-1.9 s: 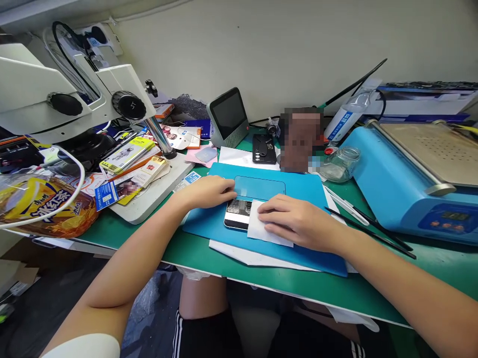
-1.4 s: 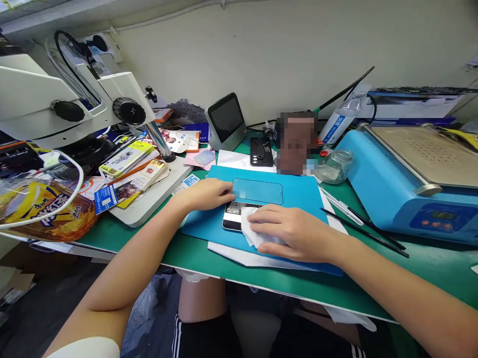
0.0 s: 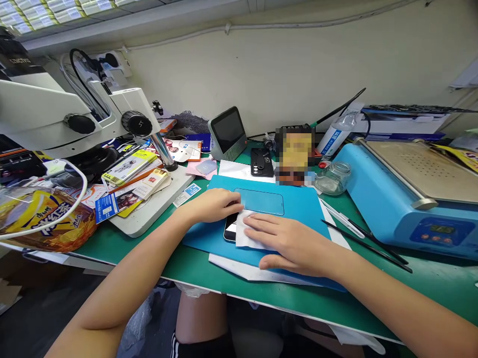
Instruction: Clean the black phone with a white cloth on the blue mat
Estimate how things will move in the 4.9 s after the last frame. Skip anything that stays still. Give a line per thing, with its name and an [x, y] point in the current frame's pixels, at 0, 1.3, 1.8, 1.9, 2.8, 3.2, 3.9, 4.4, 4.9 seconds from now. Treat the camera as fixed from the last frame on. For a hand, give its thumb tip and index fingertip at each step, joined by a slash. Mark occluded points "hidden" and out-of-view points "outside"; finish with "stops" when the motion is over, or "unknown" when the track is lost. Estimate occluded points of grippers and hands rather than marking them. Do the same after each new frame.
white cleaning cloth: [252, 230] [250, 228] [251, 228] [270, 231] [243, 230] [273, 230] [258, 233] [244, 227] [295, 242]
left hand: [244, 206]/[234, 211] [264, 255]/[256, 214] [275, 260]/[251, 216] [295, 265]/[266, 217] [255, 258]/[239, 218] [303, 265]/[268, 216] [275, 259]/[253, 219] [259, 248]/[238, 214] [334, 275]/[289, 224]
right hand: [257, 269]/[243, 237] [266, 229]/[260, 216] [269, 220]/[267, 217] [271, 216]/[267, 214] [274, 212]/[270, 212] [274, 211]/[269, 210] [295, 197]/[305, 198] [275, 222]/[289, 225] [279, 213]/[279, 219]

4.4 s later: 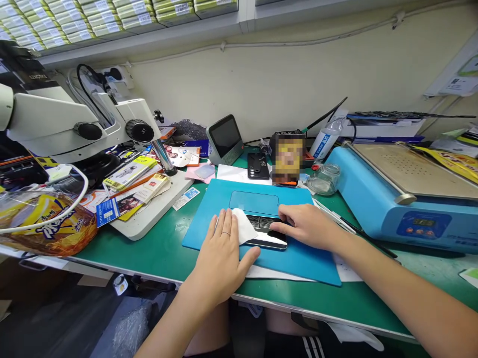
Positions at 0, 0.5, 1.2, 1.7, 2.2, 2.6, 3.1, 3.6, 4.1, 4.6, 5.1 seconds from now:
white cleaning cloth: [242, 227] [290, 239] [240, 227] [278, 231] [273, 235] [240, 222] [280, 237] [247, 227] [277, 232] [250, 228] [282, 241]
left hand: [256, 247]/[236, 215] [327, 267]/[284, 223] [256, 242]/[232, 216] [306, 262]/[271, 217] [296, 266]/[267, 221] [258, 240]/[233, 211] [304, 265]/[280, 224] [262, 248]/[249, 210] [312, 268]/[278, 220] [272, 255]/[253, 219] [318, 277]/[286, 229]
right hand: [271, 221]/[285, 224] [274, 212]/[275, 218] [273, 240]/[269, 219] [279, 252]/[263, 207] [276, 239]/[265, 212] [278, 251]/[264, 215] [279, 247]/[265, 213] [276, 244]/[264, 214] [278, 220]/[264, 208] [277, 220]/[265, 210] [275, 223]/[265, 210]

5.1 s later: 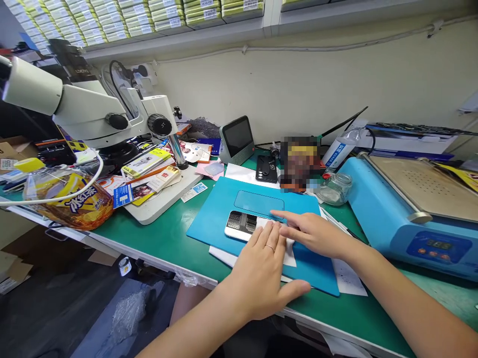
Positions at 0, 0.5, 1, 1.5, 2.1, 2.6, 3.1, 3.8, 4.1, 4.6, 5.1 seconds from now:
white cleaning cloth: [284, 244] [252, 223] [283, 245] [253, 225] [259, 241] [263, 228] [265, 242] [278, 242] [246, 232] [274, 234] [245, 238]
left hand: [316, 283]/[288, 233] [269, 249]/[249, 213] [325, 288]/[291, 230] [272, 253]/[247, 213] [276, 286]/[257, 230] [294, 273]/[258, 216] [295, 303]/[266, 230] [326, 295]/[287, 229] [270, 266]/[248, 223] [319, 282]/[281, 224] [259, 257]/[246, 219]
right hand: [278, 226]/[270, 212] [277, 253]/[268, 217] [286, 224]/[269, 212] [284, 223]/[269, 213] [284, 224]/[270, 213] [283, 223]/[270, 213] [284, 225]/[269, 213] [287, 224]/[270, 213] [277, 234]/[269, 214] [280, 253]/[267, 212] [281, 224]/[269, 214]

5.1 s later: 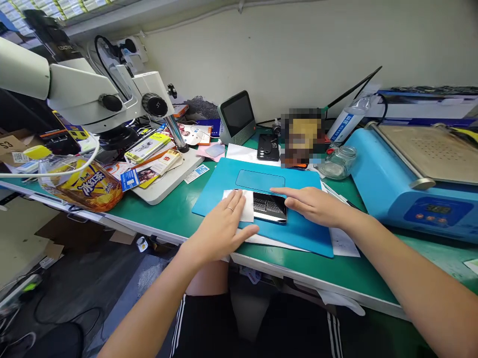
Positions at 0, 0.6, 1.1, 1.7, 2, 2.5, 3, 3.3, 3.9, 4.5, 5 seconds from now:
white cleaning cloth: [243, 205] [282, 215] [244, 201] [207, 176] [215, 174] stops
clear glass screen protector: [261, 182] [261, 182] [261, 182] [261, 182] [264, 183] [265, 182] [266, 178] [264, 197] [261, 204] stops
left hand: [260, 227]/[248, 196] [319, 254]/[294, 209] [236, 208]/[244, 209] [243, 177]/[244, 167] [242, 178]/[249, 165] [253, 173]/[251, 172] [256, 163]/[251, 173] [257, 186]/[255, 190] [253, 210]/[255, 192] [249, 212]/[252, 192] [249, 212]/[252, 192]
right hand: [281, 197]/[271, 190] [280, 185]/[277, 178] [282, 186]/[281, 172] [284, 179]/[285, 168] [281, 189]/[280, 167] [279, 192]/[276, 167] [280, 189]/[278, 172] [282, 198]/[281, 194] [284, 229]/[268, 194] [280, 223]/[268, 195] [280, 223]/[267, 195]

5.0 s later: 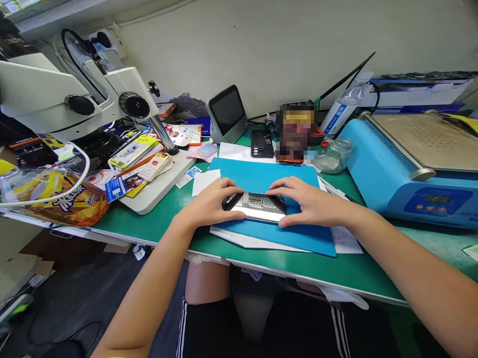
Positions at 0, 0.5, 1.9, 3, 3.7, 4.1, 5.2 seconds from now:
white cleaning cloth: [205, 181] [205, 181] [205, 181] [205, 181] [207, 181] [197, 187] [241, 201]
left hand: [246, 214]/[247, 192] [245, 217]/[246, 192] [247, 216]/[247, 192] [247, 219]/[247, 193] [210, 209]/[210, 191] [202, 199]/[204, 200] [266, 238]/[266, 205]
right hand: [278, 225]/[263, 195] [279, 226]/[263, 194] [265, 234]/[261, 213] [270, 234]/[263, 211] [275, 233]/[259, 190] [276, 234]/[260, 190] [279, 234]/[262, 182]

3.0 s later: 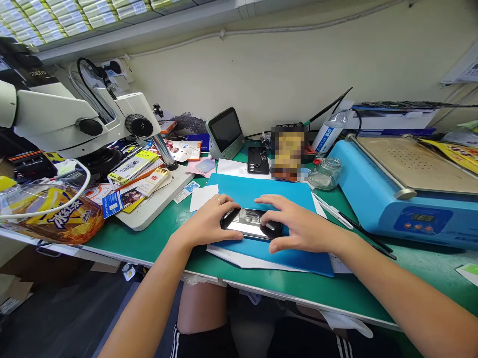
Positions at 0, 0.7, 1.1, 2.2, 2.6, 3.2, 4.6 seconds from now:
white cleaning cloth: [203, 197] [203, 199] [195, 205] [232, 219] [238, 217] [224, 215] [248, 217]
left hand: [244, 236]/[244, 210] [207, 226]/[208, 207] [199, 215]/[202, 216] [263, 257]/[262, 222] [272, 269]/[259, 220] [258, 250]/[238, 214] [263, 235]/[254, 211]
right hand: [267, 252]/[259, 228] [271, 251]/[256, 207] [272, 253]/[257, 206] [275, 253]/[259, 199] [274, 253]/[258, 200] [272, 254]/[260, 200] [286, 170]/[299, 138]

